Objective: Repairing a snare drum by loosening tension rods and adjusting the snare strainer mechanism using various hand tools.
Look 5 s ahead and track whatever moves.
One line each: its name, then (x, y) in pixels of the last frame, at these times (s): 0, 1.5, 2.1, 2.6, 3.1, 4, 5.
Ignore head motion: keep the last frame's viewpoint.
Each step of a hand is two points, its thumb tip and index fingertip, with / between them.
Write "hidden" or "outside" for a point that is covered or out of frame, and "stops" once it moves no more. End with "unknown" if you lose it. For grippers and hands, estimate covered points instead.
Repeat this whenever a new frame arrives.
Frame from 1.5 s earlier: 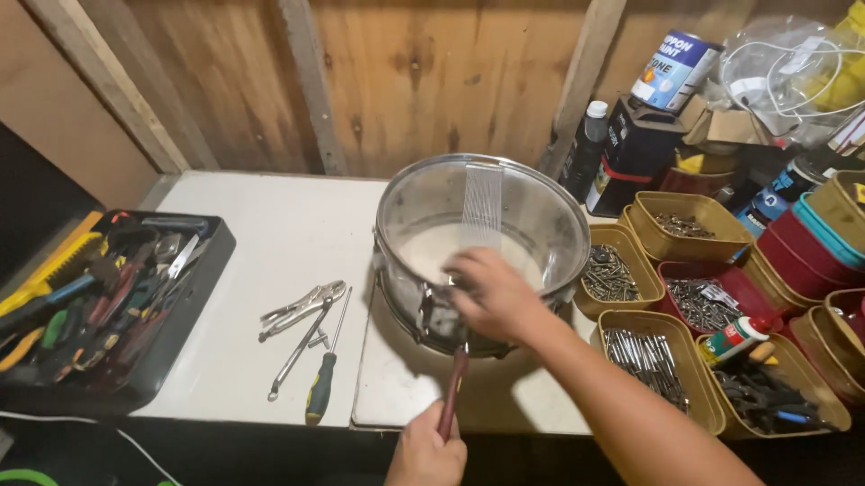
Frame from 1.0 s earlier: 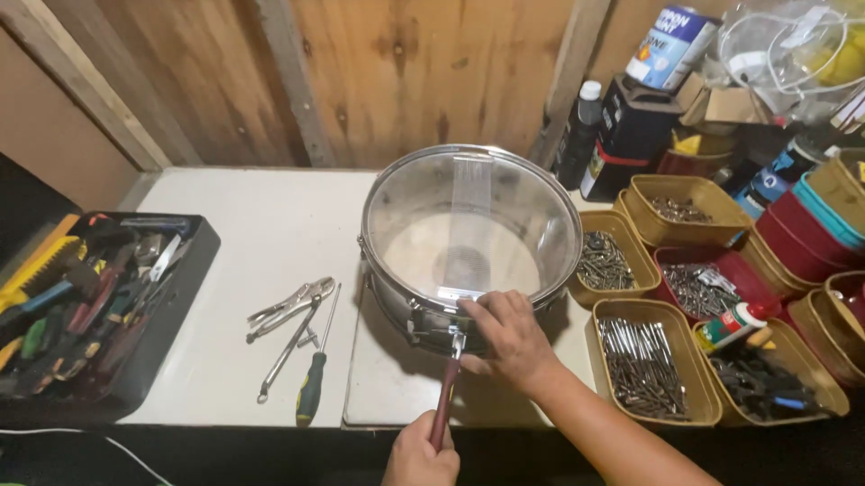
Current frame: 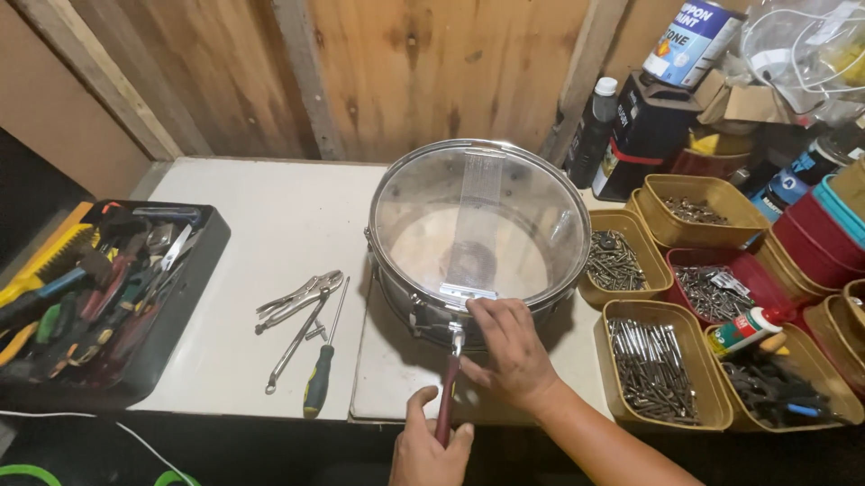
maroon-handled pliers: (449, 382) (457, 380) (458, 380) (464, 378) (474, 382) (482, 388) (488, 384)
green and yellow screwdriver: (323, 363) (323, 363) (323, 363) (323, 363) (323, 363) (323, 363) (334, 316)
left hand: (466, 428)/(438, 392) (467, 433)/(458, 402) (467, 459)/(469, 431) (453, 468)/(443, 482) outside (435, 329)/(456, 304) (333, 344)/(333, 331)
right hand: (460, 354)/(472, 303) (429, 393)/(445, 404) (439, 403)/(462, 422) (445, 402)/(441, 417) (456, 419)/(465, 419) (470, 432)/(472, 422) (473, 430)/(479, 417)

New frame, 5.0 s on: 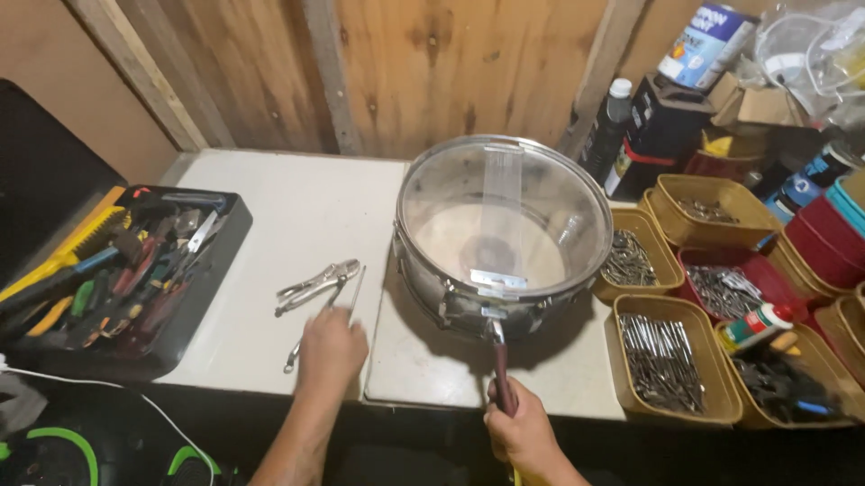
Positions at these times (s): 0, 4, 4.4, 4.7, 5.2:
chrome snare drum: (501, 236) (501, 236) (501, 236) (501, 236) (492, 220)
maroon-handled pliers: (501, 369) (475, 368) (474, 367) (474, 366) (475, 345)
green and yellow screwdriver: (354, 300) (420, 420) (422, 422) (423, 423) (428, 394)
left hand: (353, 326)/(352, 314) (415, 462)/(427, 468) unknown
right hand: (486, 412)/(492, 400) (457, 412)/(466, 400) (458, 413)/(464, 400) (457, 413)/(464, 400) (460, 385)/(465, 372)

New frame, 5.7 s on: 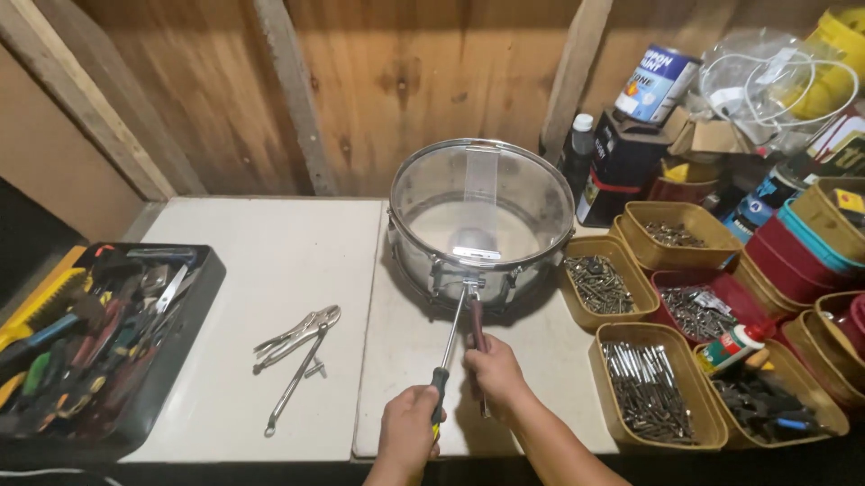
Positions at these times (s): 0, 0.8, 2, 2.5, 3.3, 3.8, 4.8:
chrome snare drum: (480, 223) (481, 201) stops
maroon-handled pliers: (477, 333) (491, 296) (466, 290) (464, 290) (458, 290) (454, 283) (458, 279)
green and yellow screwdriver: (442, 371) (465, 332) (447, 327) (424, 327) (412, 338) (426, 363) (437, 361)
left hand: (432, 387)/(444, 399) (461, 343)/(469, 350) (447, 350)/(444, 334) (424, 346)/(417, 336) (415, 362)/(400, 350) (427, 390)/(424, 377) (446, 376)/(446, 360)
right hand: (467, 362)/(472, 353) (479, 321)/(485, 316) (458, 318)/(461, 314) (454, 320)/(459, 313) (448, 320)/(452, 313) (439, 314)/(446, 310) (440, 310)/(446, 304)

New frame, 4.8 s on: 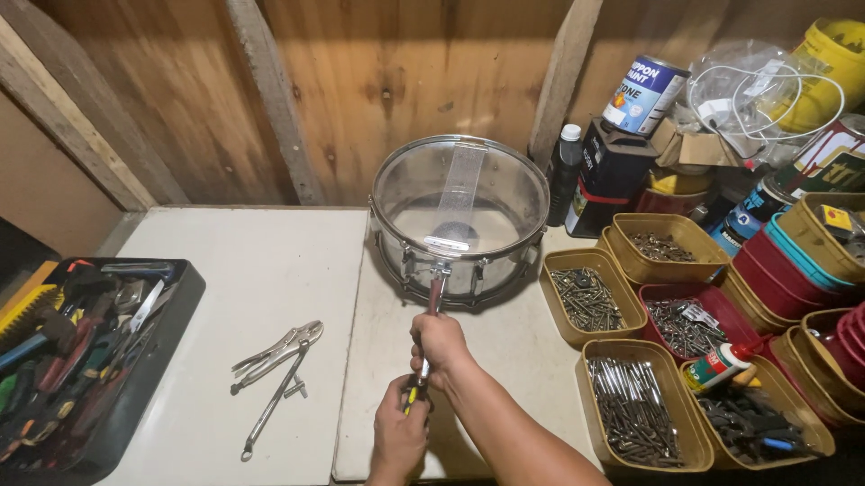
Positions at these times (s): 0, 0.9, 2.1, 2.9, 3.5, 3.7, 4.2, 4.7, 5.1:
green and yellow screwdriver: (414, 385) (412, 383) (418, 394) (417, 380) (426, 391) (428, 390) (424, 384) (396, 361) (404, 360)
left hand: (422, 401)/(423, 383) (421, 399)/(424, 385) (424, 399)/(417, 384) (408, 393)/(401, 380) (435, 401)/(419, 386) (436, 394)/(433, 388) (434, 400)/(413, 375) (399, 393)/(390, 378) (406, 389)/(400, 377)
right hand: (416, 332)/(423, 326) (414, 325)/(422, 323) (412, 320)/(420, 317) (414, 320)/(420, 317) (417, 321)/(429, 317) (417, 322)/(426, 317) (419, 323)/(428, 317) (431, 322)/(439, 323) (431, 327)/(441, 326)

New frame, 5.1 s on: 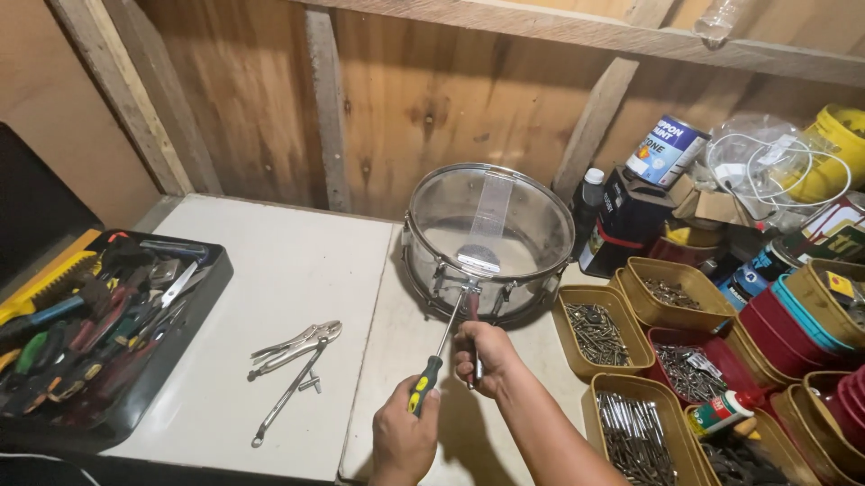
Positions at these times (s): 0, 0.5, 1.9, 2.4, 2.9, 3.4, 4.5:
green and yellow screwdriver: (432, 363) (430, 357) (436, 355) (448, 352) (434, 359) (414, 348) (420, 341)
left hand: (433, 390)/(426, 380) (413, 380)/(425, 380) (441, 382)/(429, 364) (440, 365)/(442, 359) (439, 381)/(434, 358) (394, 352)/(413, 361) (417, 358)/(416, 344)

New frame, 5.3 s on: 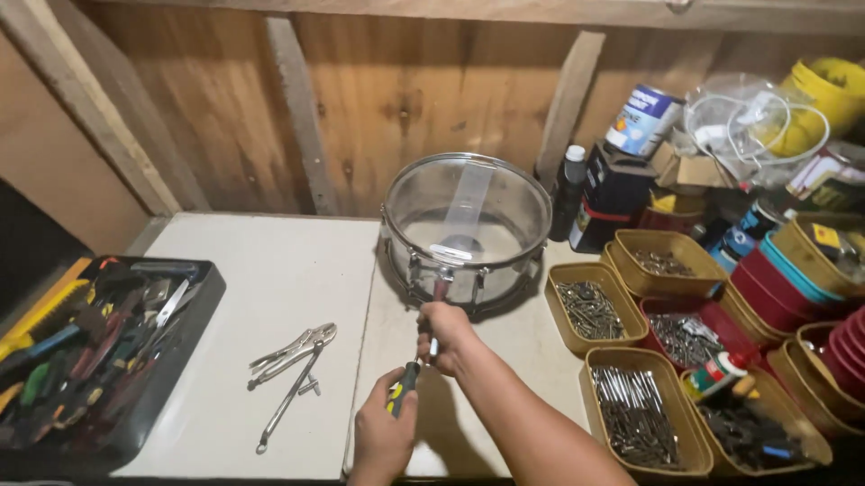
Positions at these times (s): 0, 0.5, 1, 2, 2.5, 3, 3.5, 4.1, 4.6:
green and yellow screwdriver: (409, 374) (413, 376) (412, 374) (425, 373) (419, 386) (413, 377) (415, 378) (430, 367) (434, 375)
left hand: (409, 393)/(403, 370) (419, 389)/(409, 366) (417, 382)/(415, 363) (427, 388)/(422, 361) (415, 386)/(412, 379) (411, 377)/(421, 390) (414, 384)/(413, 379) (426, 370)/(432, 371) (442, 378)/(439, 376)

